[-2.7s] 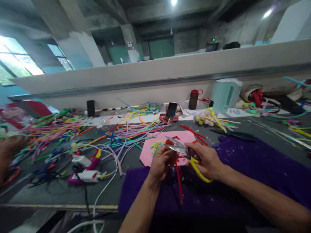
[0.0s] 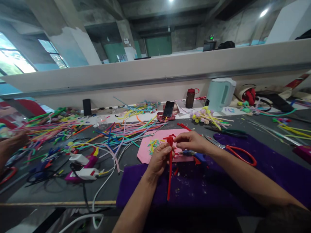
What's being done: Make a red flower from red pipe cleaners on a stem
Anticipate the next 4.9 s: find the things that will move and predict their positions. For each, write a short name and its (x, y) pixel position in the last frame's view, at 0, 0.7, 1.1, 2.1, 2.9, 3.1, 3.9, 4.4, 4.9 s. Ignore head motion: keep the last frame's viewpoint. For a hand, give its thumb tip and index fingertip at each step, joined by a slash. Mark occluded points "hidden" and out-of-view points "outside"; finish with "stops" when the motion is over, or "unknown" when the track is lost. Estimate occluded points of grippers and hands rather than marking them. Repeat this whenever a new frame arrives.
red pipe cleaner flower with stem: (171, 155) (172, 154) (171, 153) (177, 151) (186, 160) (177, 152) (172, 155) stops
left hand: (172, 148)/(174, 148) (173, 148)/(172, 149) (172, 147)/(173, 150) (176, 149)/(176, 153) (172, 150)/(170, 145) (169, 146)/(167, 139) (172, 146)/(172, 148) (170, 144)/(171, 148) (172, 146)/(174, 151)
right hand: (177, 146)/(173, 144) (174, 147)/(172, 146) (174, 146)/(172, 147) (175, 145)/(178, 147) (174, 155)/(175, 156) (173, 148)/(174, 148) (173, 147)/(174, 145) (174, 142)/(173, 144) (173, 146)/(174, 146)

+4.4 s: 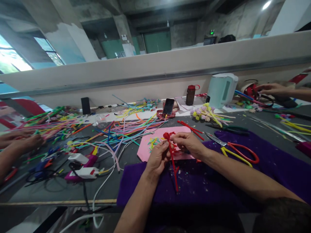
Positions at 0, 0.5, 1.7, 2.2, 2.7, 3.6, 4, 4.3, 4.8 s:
left hand: (170, 142)/(172, 146) (172, 144)/(175, 149) (174, 145)/(174, 151) (175, 146)/(173, 150) (175, 146)/(174, 149) (175, 147)/(177, 151) (176, 148)/(176, 153) (174, 145)/(173, 152) (175, 149)/(173, 155)
right hand: (175, 140)/(173, 142) (173, 144)/(174, 144) (173, 142)/(172, 144) (173, 142)/(176, 146) (174, 142)/(175, 145) (178, 146)/(170, 139) (177, 150)/(168, 145) (177, 151)/(167, 137) (177, 158)/(167, 143)

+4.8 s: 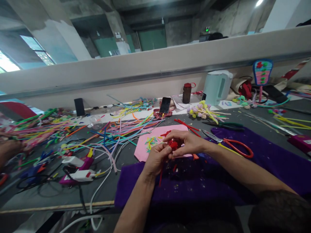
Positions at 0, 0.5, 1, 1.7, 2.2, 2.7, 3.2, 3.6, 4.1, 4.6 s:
red pipe cleaner flower with stem: (172, 148) (172, 147) (167, 146) (168, 149) (167, 155) (165, 157) (166, 154) (167, 156) stops
left hand: (172, 148)/(170, 154) (171, 147)/(171, 153) (167, 143)/(169, 150) (171, 145)/(172, 145) (170, 145)/(172, 147) (171, 145)/(170, 148) (170, 146)/(169, 150) (172, 146)/(172, 150) (173, 147)/(170, 151) (172, 145)/(173, 152)
right hand: (174, 157)/(164, 142) (172, 151)/(169, 147) (172, 153)/(164, 136) (171, 143)/(167, 139) (170, 140)/(167, 139) (169, 141)/(167, 143) (172, 147)/(165, 140) (173, 149)/(166, 143) stops

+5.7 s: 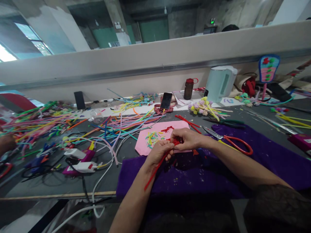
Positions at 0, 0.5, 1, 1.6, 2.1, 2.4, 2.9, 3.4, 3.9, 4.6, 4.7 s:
red pipe cleaner flower with stem: (166, 154) (166, 152) (171, 142) (171, 141) (167, 149) (167, 150) (167, 148) (170, 144) (168, 151) stops
left hand: (175, 144)/(173, 149) (173, 142)/(170, 148) (176, 143)/(175, 145) (173, 142)/(171, 145) (170, 139)/(174, 144) (172, 140)/(172, 147) (170, 139)/(173, 147) (174, 142)/(175, 148) stops
right hand: (176, 149)/(173, 144) (175, 145)/(170, 142) (173, 143)/(171, 141) (173, 129)/(169, 136) (172, 136)/(170, 138) (172, 136)/(172, 140) (173, 137)/(168, 134) (175, 140)/(171, 141) (175, 137)/(171, 137) (173, 134)/(172, 139) (174, 132)/(171, 138)

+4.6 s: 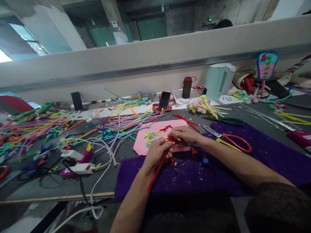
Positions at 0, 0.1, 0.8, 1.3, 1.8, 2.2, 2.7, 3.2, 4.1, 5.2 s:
red pipe cleaner flower with stem: (166, 152) (165, 150) (165, 153) (163, 148) (166, 148) (169, 142) (165, 143) (169, 141) (169, 142) (164, 144)
left hand: (173, 143)/(170, 147) (172, 142)/(169, 147) (174, 143)/(173, 147) (169, 141)/(168, 143) (168, 139)/(172, 144) (172, 142)/(170, 144) (167, 138)/(170, 140) (170, 141)/(171, 143) (171, 143)/(170, 142) (156, 141)/(157, 133)
right hand: (171, 133)/(170, 139) (172, 131)/(169, 137) (171, 137)/(170, 140) (174, 126)/(170, 133) (173, 141)/(166, 134) (173, 143)/(168, 138) (173, 136)/(167, 130) (175, 133)/(170, 135) (175, 131)/(171, 135) (163, 144)/(162, 147)

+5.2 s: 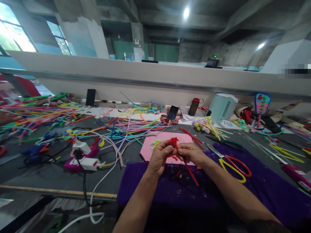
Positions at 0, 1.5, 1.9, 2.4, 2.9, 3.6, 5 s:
red pipe cleaner flower with stem: (179, 151) (180, 152) (179, 152) (178, 150) (176, 146) (178, 148) (172, 146)
left hand: (174, 147)/(173, 141) (182, 153)/(181, 154) (181, 152)/(181, 153) (179, 149)/(179, 149) (178, 148)/(178, 147) (179, 149)/(179, 148) (174, 148)/(172, 139)
right hand: (178, 151)/(175, 154) (183, 145)/(183, 146) (183, 143)/(183, 145) (182, 142)/(181, 143) (182, 144)/(181, 142) (183, 145)/(182, 145) (179, 151)/(176, 148)

